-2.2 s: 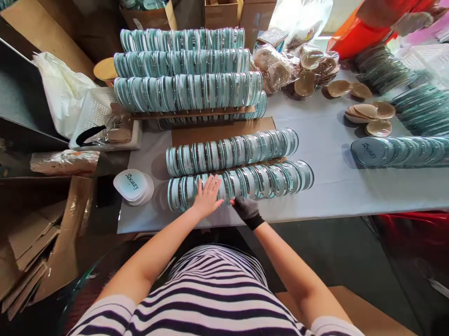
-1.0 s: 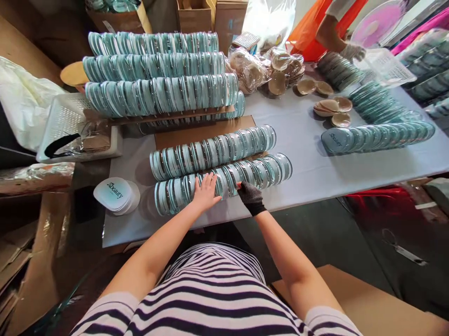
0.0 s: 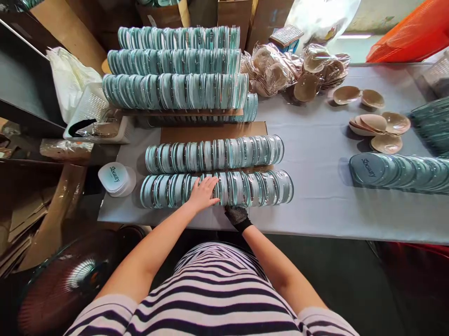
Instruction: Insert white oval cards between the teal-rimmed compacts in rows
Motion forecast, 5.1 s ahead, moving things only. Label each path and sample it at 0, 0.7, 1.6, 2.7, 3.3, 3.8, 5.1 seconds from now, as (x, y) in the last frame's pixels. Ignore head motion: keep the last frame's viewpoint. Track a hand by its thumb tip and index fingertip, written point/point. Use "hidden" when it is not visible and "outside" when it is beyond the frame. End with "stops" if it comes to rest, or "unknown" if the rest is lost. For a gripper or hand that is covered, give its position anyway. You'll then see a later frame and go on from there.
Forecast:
left hand: (218, 198)/(218, 180) (234, 199)/(234, 181) (250, 198)/(248, 179) (261, 199)/(261, 178) (267, 200)/(269, 177) (278, 196)/(276, 176) (120, 183)/(109, 180)

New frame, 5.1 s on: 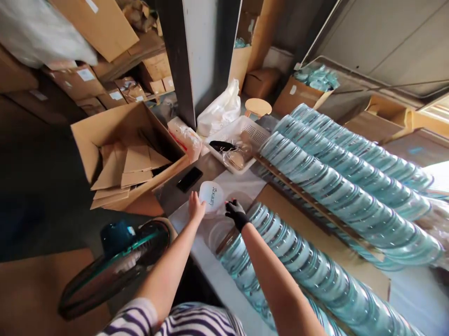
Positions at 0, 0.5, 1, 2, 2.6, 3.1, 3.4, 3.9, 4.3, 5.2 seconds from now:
stack of white oval cards: (211, 195) (217, 198) (209, 196) (271, 286) outside outside outside outside outside outside
left hand: (203, 201)/(198, 190) (215, 216)/(208, 200) (201, 199)/(202, 189) (257, 260)/(256, 255) outside outside outside outside outside outside
right hand: (226, 201)/(228, 199) (223, 201)/(224, 202) (211, 199)/(214, 188) (311, 322)/(294, 303) outside outside outside outside outside outside

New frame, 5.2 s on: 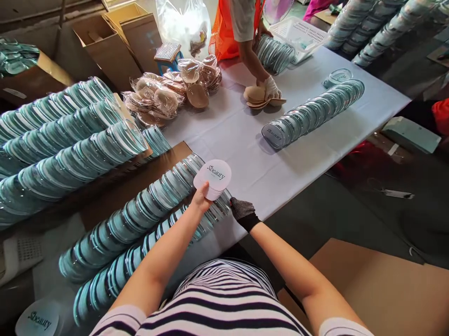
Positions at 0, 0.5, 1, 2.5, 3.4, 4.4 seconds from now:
stack of white oval cards: (213, 178) (214, 177) (200, 195) (199, 188) (186, 198) (184, 198)
left hand: (209, 181)/(208, 176) (211, 182)/(207, 176) (206, 199)/(202, 192) (197, 193)/(195, 187) (186, 203)/(183, 197) (182, 201)/(181, 198)
right hand: (232, 204)/(232, 204) (230, 192)/(231, 195) (217, 200)/(218, 189) (216, 217)/(215, 216) (221, 209)/(221, 206) (212, 226)/(211, 226)

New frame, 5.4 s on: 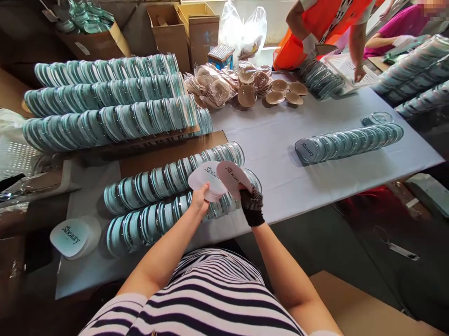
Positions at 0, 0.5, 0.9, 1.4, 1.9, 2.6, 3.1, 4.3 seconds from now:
stack of white oval cards: (208, 180) (204, 178) (206, 179) (201, 185) (188, 183) (190, 185) (190, 186) (174, 188)
white oval card: (234, 179) (221, 205) hidden hidden hidden hidden hidden hidden
white oval card: hidden hidden hidden (210, 180) (229, 205) hidden hidden hidden
left hand: (209, 182)/(205, 177) (203, 182)/(199, 176) (203, 182)/(201, 177) (204, 187)/(200, 181) (187, 186)/(184, 181) (188, 188)/(186, 182) (189, 188)/(187, 184) (172, 190)/(169, 185)
right hand: (240, 187)/(238, 186) (225, 215)/(227, 213) (221, 211)/(219, 212) (224, 183)/(228, 171) (233, 217)/(235, 212) (210, 216)/(210, 217) (198, 213)/(199, 218) (197, 233)/(199, 226)

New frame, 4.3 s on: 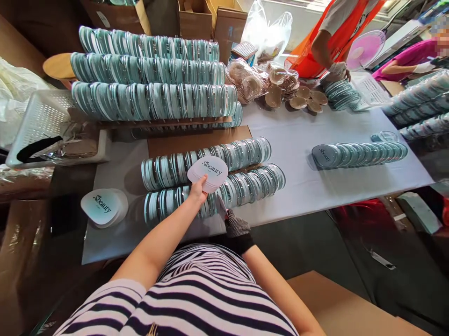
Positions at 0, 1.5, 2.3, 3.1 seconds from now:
stack of white oval cards: (208, 173) (205, 178) (191, 174) (192, 175)
white oval card: hidden (214, 175) (210, 210) hidden
left hand: (208, 175)/(202, 170) (209, 181)/(204, 174) (191, 177)/(187, 171) (191, 178)/(188, 173)
right hand: (226, 218)/(226, 212) (224, 183)/(233, 171) (219, 224)/(219, 218) (210, 214)/(211, 215)

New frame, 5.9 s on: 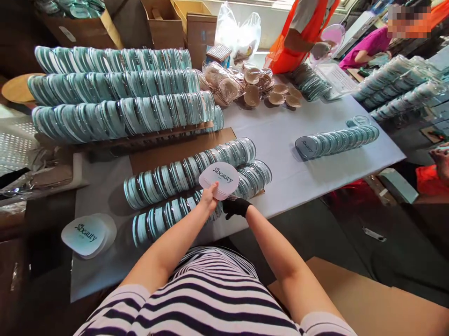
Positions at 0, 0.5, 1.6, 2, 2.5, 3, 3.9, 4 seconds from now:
stack of white oval cards: (219, 179) (165, 208) (172, 190) (171, 189) (166, 193) (146, 201) (143, 200) (142, 200)
white oval card: hidden (173, 202) (186, 220) hidden hidden hidden hidden hidden
white oval card: hidden hidden hidden hidden (174, 188) (179, 201) (170, 224) (170, 228)
left hand: (218, 182)/(215, 177) (167, 211)/(161, 203) (171, 192)/(168, 187) (169, 192)/(167, 188) (169, 194)/(165, 191) (154, 203)/(151, 199) (141, 203)/(140, 199) (140, 202)/(140, 198)
right hand: (216, 198)/(219, 206) (192, 204)/(196, 185) (186, 230)/(189, 225) (188, 229)/(188, 231) (187, 202)/(190, 203) (178, 213)/(180, 210) (175, 229)/(177, 230) (172, 230)/(174, 232)

